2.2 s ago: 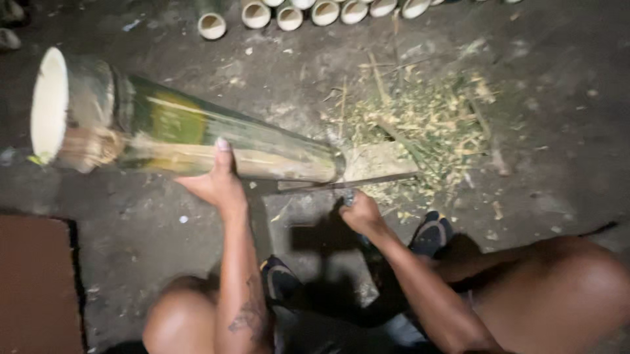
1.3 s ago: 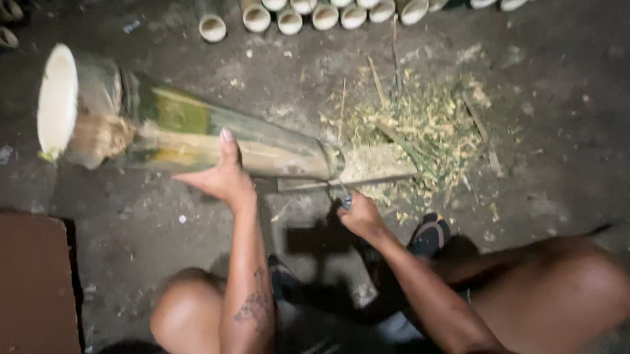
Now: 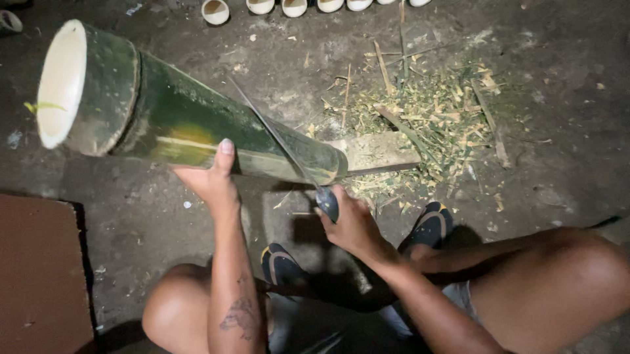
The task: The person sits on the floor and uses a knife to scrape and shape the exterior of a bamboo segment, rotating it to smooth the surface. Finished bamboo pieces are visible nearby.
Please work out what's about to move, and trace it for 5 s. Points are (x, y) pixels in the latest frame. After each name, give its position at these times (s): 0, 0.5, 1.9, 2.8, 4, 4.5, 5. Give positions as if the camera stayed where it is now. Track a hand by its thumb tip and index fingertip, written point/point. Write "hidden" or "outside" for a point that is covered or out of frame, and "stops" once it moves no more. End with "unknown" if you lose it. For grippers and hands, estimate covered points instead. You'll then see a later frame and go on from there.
large green bamboo segment: (192, 123) (191, 128) (195, 131) (195, 125) (184, 122) (179, 124) (183, 122)
long knife with dark handle: (287, 152) (317, 182) (329, 186) (329, 180) (324, 150) (331, 164) (353, 175)
left hand: (227, 144)/(177, 135) (226, 146)/(170, 141) (228, 139)/(163, 152) (231, 138)/(170, 146) (222, 133)/(165, 141) (217, 134)/(157, 143) (223, 129)/(162, 145)
right hand: (327, 211)/(333, 198) (335, 210)/(338, 190) (346, 216)/(346, 202) (336, 203)/(338, 192) (349, 207)/(352, 190) (347, 217)/(353, 204) (356, 216)/(362, 205)

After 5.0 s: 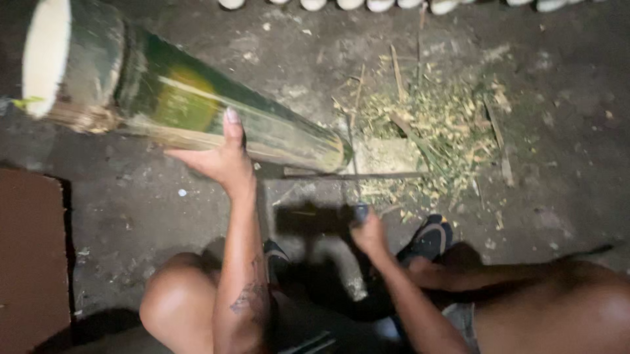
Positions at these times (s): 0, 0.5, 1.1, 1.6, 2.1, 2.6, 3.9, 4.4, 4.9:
large green bamboo segment: (189, 103) (223, 82) (197, 102) (211, 97) (201, 92) (207, 101) (189, 109) (198, 101) (214, 127)
long knife with dark handle: (356, 177) (360, 186) (349, 143) (356, 176) (351, 171) (351, 153) (348, 176) (322, 165) (372, 186)
left hand: (233, 116)/(162, 126) (246, 130)/(201, 89) (241, 129)/(185, 120) (257, 125)/(185, 117) (249, 135)/(198, 109) (245, 135)/(197, 112) (238, 121)/(168, 126) (244, 112)/(183, 116) (231, 122)/(205, 136)
right hand: (355, 219)/(363, 209) (357, 227)/(360, 216) (348, 196)/(352, 180) (355, 205)/(364, 190) (352, 201)/(349, 189) (358, 198)/(361, 189) (347, 201)/(354, 185) (340, 206)/(344, 191) (365, 223)/(369, 222)

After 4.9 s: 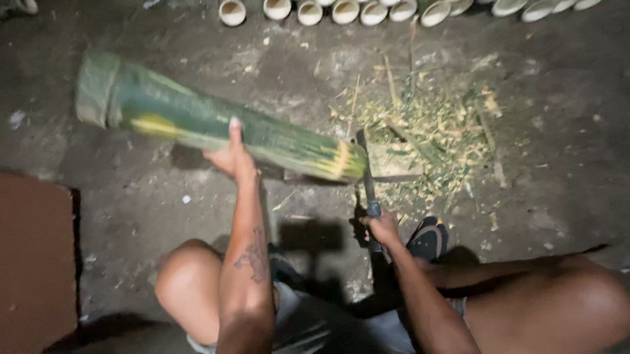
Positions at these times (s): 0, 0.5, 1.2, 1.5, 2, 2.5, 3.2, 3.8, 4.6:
large green bamboo segment: (219, 126) (374, 115) (339, 86) (345, 84) (251, 82) (225, 88) (221, 89) (241, 72) (232, 73)
long knife with dark handle: (368, 182) (404, 168) (368, 166) (363, 164) (352, 157) (321, 151) (355, 146) (364, 118) (349, 131)
left hand: (234, 121)/(210, 135) (282, 118)/(312, 128) (311, 146)/(271, 99) (354, 143)/(303, 79) (295, 106)/(235, 103) (269, 106)/(218, 107) (273, 104)/(219, 107) (300, 99)/(234, 99) (293, 105)/(225, 114)
right hand: (362, 218)/(366, 217) (385, 192)/(390, 187) (364, 191)/(370, 182) (363, 195)/(367, 183) (352, 206)/(363, 195) (342, 202)/(347, 191) (357, 189)/(359, 180) (353, 164)/(361, 160) (351, 181)/(356, 172)

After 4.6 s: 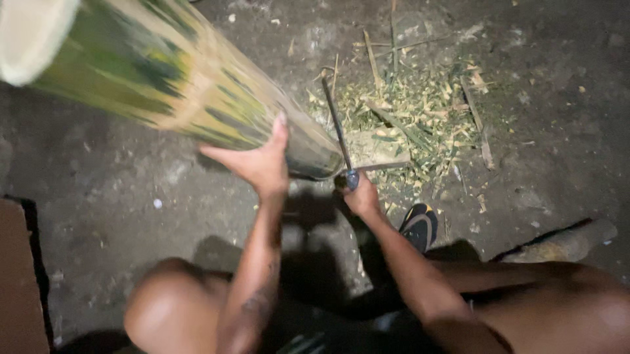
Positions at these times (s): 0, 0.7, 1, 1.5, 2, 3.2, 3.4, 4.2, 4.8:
large green bamboo segment: (202, 87) (215, 89) (207, 89) (186, 93) (182, 95) (191, 89) (187, 94) (189, 101) (193, 106)
long knife with dark handle: (340, 136) (334, 132) (348, 151) (344, 113) (344, 106) (347, 144) (352, 109) (358, 167) (321, 161)
left hand: (278, 120)/(198, 135) (289, 123)/(215, 132) (284, 120)/(214, 128) (263, 126)/(194, 129) (255, 128)/(184, 132) (264, 127)/(188, 144) (261, 121)/(188, 144) (258, 123)/(196, 133) (232, 147)/(202, 114)
right hand: (345, 190)/(349, 180) (352, 188)/(358, 180) (348, 189)/(356, 181) (354, 182)/(361, 171) (356, 180)/(363, 166) (359, 197)/(365, 186) (349, 186)/(356, 179) (355, 205)/(363, 200) (338, 205)/(346, 193)

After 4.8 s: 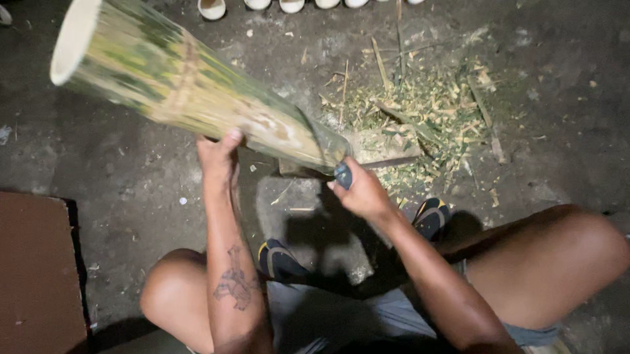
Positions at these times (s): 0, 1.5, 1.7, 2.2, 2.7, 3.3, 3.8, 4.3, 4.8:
large green bamboo segment: (209, 100) (186, 94) (188, 96) (197, 96) (193, 99) (196, 105) (203, 105) (206, 86) (195, 119)
long knife with dark handle: (323, 149) (319, 173) (344, 165) (345, 155) (342, 171) (324, 164) (348, 182) (356, 168) (344, 159)
left hand: (242, 134)/(216, 109) (229, 120)/(197, 110) (229, 122)/(195, 111) (242, 119)/(206, 104) (236, 118)/(201, 115) (243, 117)/(196, 118) (254, 114)/(202, 120) (243, 129)/(210, 103) (232, 135)/(187, 132)
right hand: (339, 189)/(347, 178) (332, 200)/(336, 188) (343, 184)/(356, 175) (353, 195)/(355, 188) (349, 205)/(346, 196) (341, 202)/(346, 188) (354, 199)/(356, 191) (361, 199)/(369, 197) (342, 189)/(347, 194)

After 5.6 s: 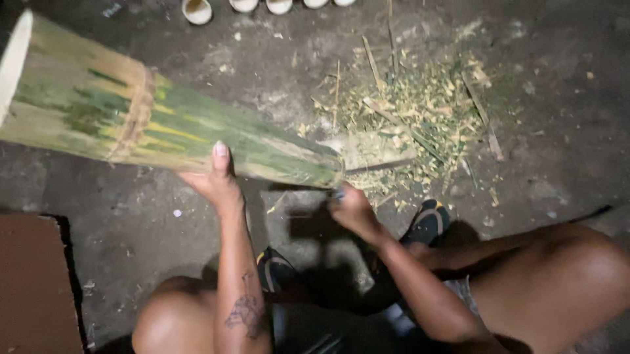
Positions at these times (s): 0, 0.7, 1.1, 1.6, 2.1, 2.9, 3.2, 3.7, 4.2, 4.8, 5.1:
large green bamboo segment: (179, 130) (169, 130) (170, 143) (171, 138) (174, 137) (166, 109) (179, 111) (178, 125) (175, 130) (174, 118) (172, 126)
long knife with dark handle: (337, 177) (336, 165) (347, 168) (347, 160) (341, 166) (351, 169) (342, 186) (340, 154) (338, 154) (305, 152) (343, 160)
left hand: (223, 147)/(179, 144) (213, 143)/(160, 153) (210, 143)/(160, 152) (214, 135)/(164, 178) (224, 133)/(169, 173) (215, 130)/(168, 131) (232, 146)/(189, 127) (217, 151)/(184, 137) (216, 146)/(180, 141) (223, 133)/(176, 133) (217, 136)/(168, 134)
right hand: (335, 201)/(340, 196) (335, 194)/(339, 189) (357, 197)/(363, 203) (343, 190)/(349, 186) (351, 193)/(359, 182) (362, 207)/(372, 206) (349, 201)/(356, 185) (344, 190)/(352, 185) (345, 189)/(355, 185) (328, 194)/(335, 182) (347, 188)/(358, 186)

